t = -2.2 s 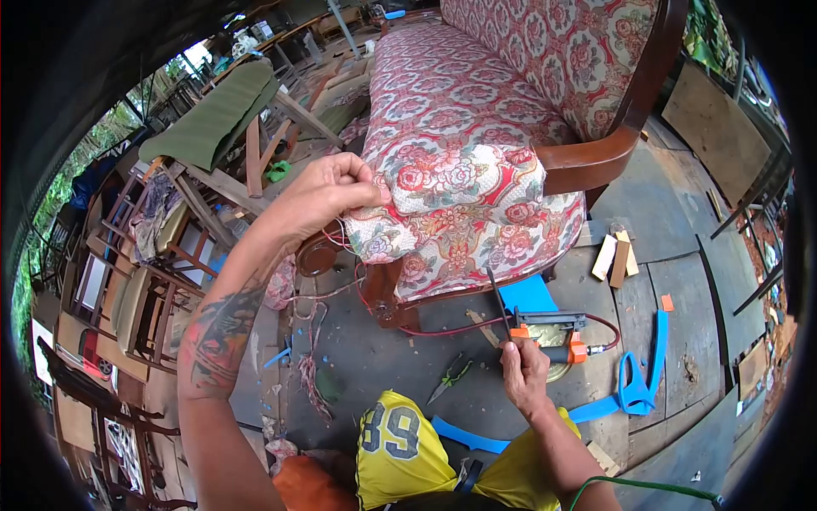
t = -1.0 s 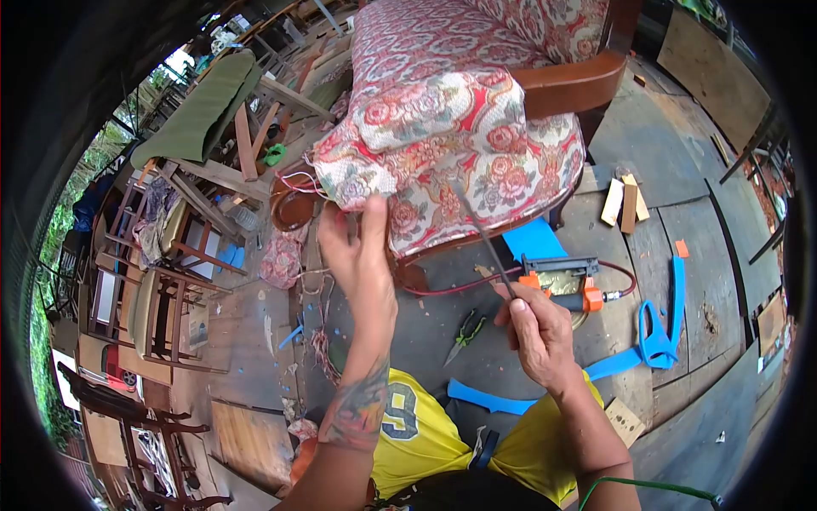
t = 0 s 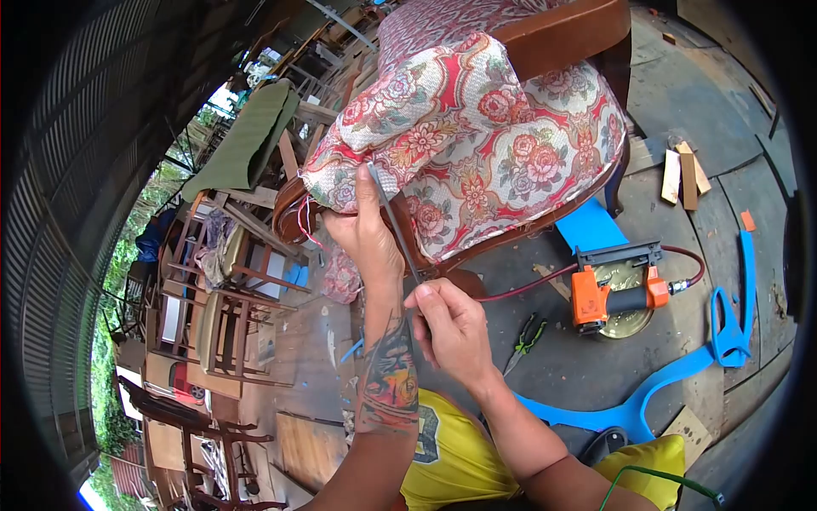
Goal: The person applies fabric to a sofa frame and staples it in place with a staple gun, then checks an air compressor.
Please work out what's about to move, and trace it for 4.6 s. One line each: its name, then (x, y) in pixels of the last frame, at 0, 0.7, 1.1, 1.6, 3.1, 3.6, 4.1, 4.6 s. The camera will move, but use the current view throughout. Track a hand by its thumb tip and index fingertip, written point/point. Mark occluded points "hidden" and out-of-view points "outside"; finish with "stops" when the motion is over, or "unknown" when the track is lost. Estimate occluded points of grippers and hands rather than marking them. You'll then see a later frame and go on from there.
long screwdriver with dark handle: (412, 259) (412, 261) (419, 262) (419, 260) (426, 261) (430, 260) (431, 252) (433, 251)
right hand: (425, 290)/(411, 306) (423, 276)/(409, 301) (429, 274)/(415, 298) (432, 270)/(414, 296) (445, 269)/(427, 297) (443, 284)/(429, 251) (447, 276)/(435, 242) (450, 276)/(436, 242)

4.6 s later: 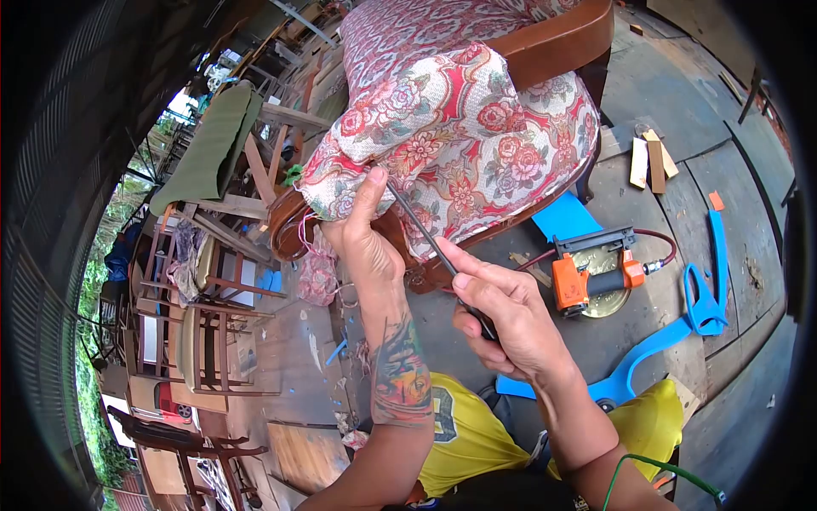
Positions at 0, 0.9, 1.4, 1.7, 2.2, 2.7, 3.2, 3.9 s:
long screwdriver with dark handle: (443, 258) (453, 242) (428, 249) (438, 249) (430, 239) (441, 257) (423, 241) (430, 227)
right hand: (464, 281)/(442, 248) (474, 260)/(452, 234) (444, 292)/(429, 248) (454, 276)/(437, 243) (456, 291)/(439, 235) (453, 278)/(435, 243) (443, 290)/(429, 233) (443, 266)/(438, 216)

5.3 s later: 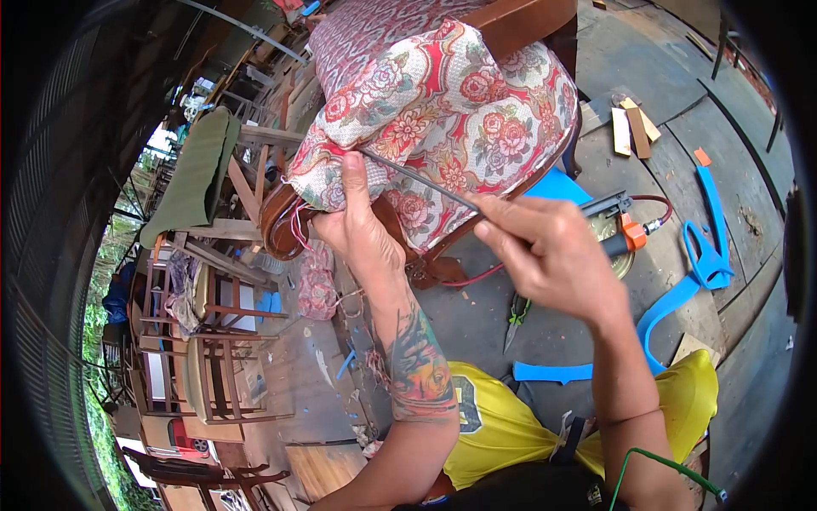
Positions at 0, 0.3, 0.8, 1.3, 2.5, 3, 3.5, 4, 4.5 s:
long screwdriver with dark handle: (460, 201) (468, 173) (475, 196) (450, 128) (333, 67) (362, 74) (390, 90) (392, 118) (353, 62)
floral armrest fabric piece: (391, 112) (393, 109) (393, 111) (385, 116) (373, 114) (368, 118) (385, 116) (388, 116) (396, 102)
left hand: (356, 155)/(342, 145) (342, 150)/(346, 149) (345, 154)/(345, 146) (331, 152)/(337, 147) (326, 153)/(338, 154) (344, 168)/(357, 175) (338, 146)/(337, 82) (338, 142)/(318, 105) (333, 144)/(315, 109)
right hand: (492, 229)/(483, 206) (512, 194)/(516, 194) (508, 212)/(516, 214) (540, 132)/(549, 128) outside/(354, 0) outside (485, 36)/(524, 46) (487, 97)/(482, 102) outside

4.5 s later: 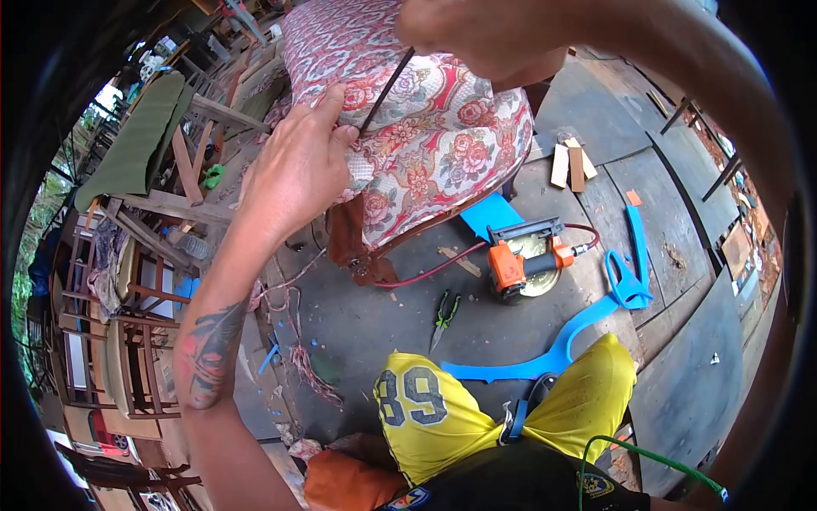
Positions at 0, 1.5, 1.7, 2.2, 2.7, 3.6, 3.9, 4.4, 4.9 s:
long screwdriver with dark handle: (402, 65) (475, 330) (487, 304) (518, 312) stops
green and black long-nose pliers: (443, 319) (443, 319) (443, 319) (448, 334) (446, 259) (379, 210) (389, 209) (388, 208) (380, 198)
floral armrest fabric piece: (408, 109) (340, 177) (332, 178) (392, 118) stops
left hand: (342, 131)/(329, 92) (353, 132)/(351, 92) (352, 137)/(353, 98) (342, 135)/(335, 91) (338, 138)/(344, 85) (332, 145)/(329, 97) (332, 142)/(329, 94) (386, 229)/(374, 218) (380, 198)/(368, 197)
right hand: (472, 10)/(505, 14) (490, 340)/(495, 338) (486, 325)/(493, 320) (454, 342)/(462, 331) (407, 271)/(420, 268) (358, 241)/(376, 240) (384, 245)/(383, 236) (375, 249)/(374, 235) (373, 249)/(378, 225)

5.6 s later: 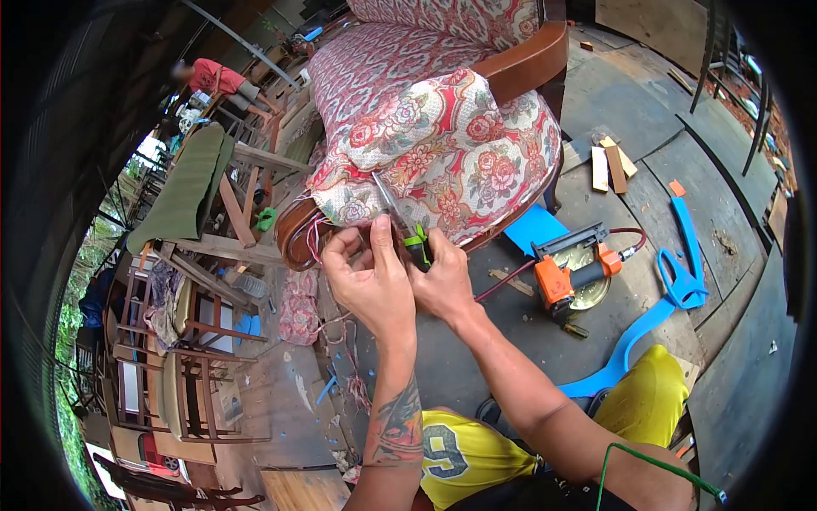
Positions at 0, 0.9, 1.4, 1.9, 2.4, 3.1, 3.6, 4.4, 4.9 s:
green and black long-nose pliers: (408, 230) (412, 225) (418, 226) (415, 228) (427, 231) (519, 353) hidden hidden hidden
left hand: (378, 220)/(362, 232) (363, 220)/(356, 231) (363, 221)/(355, 230) (362, 225)/(354, 231) (371, 220)/(358, 227) (363, 202)/(372, 245) (359, 155)/(323, 130) (373, 176)/(338, 142) (367, 185)/(335, 146)
right hand: (409, 253)/(423, 238) (416, 257)/(412, 252) (418, 253)/(415, 247) (418, 251)/(432, 245) (427, 264)/(433, 265) (515, 365)/(530, 355) (399, 190)/(395, 203) (418, 197)/(423, 184) (402, 212)/(381, 174)

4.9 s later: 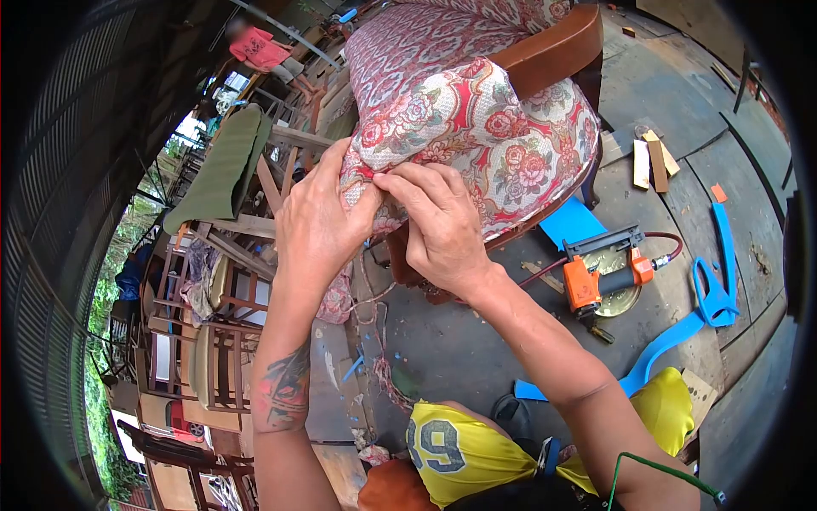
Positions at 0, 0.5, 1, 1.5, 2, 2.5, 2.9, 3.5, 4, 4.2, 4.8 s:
orange pneumatic staple gun: (604, 272) (604, 272) (604, 272) (604, 272) (604, 272) (604, 272) (604, 272) (601, 273) (599, 273) (599, 273) (534, 245)
floral armrest fabric piece: (428, 130) (426, 131) (433, 127) (434, 127) (430, 129) (430, 129) (426, 129) (416, 135) (424, 136) (416, 137) (403, 142)
left hand: (378, 185)/(346, 145) (352, 206)/(371, 174) (367, 210)/(377, 178) (370, 214)/(383, 177) (365, 219)/(381, 180) (365, 219)/(381, 179) (371, 222)/(381, 182) (364, 223)/(379, 183) (388, 223)/(378, 182) (389, 221)/(380, 182) (380, 223)/(375, 183)
right hand: (414, 213)/(390, 176) (405, 221)/(392, 178) (412, 209)/(404, 176) (422, 209)/(410, 176) (424, 211)/(409, 177) (422, 218)/(411, 176) (421, 215)/(404, 180) (625, 276)/(625, 261) (607, 305)/(584, 259) (600, 304)/(589, 265) (572, 268)/(508, 204)

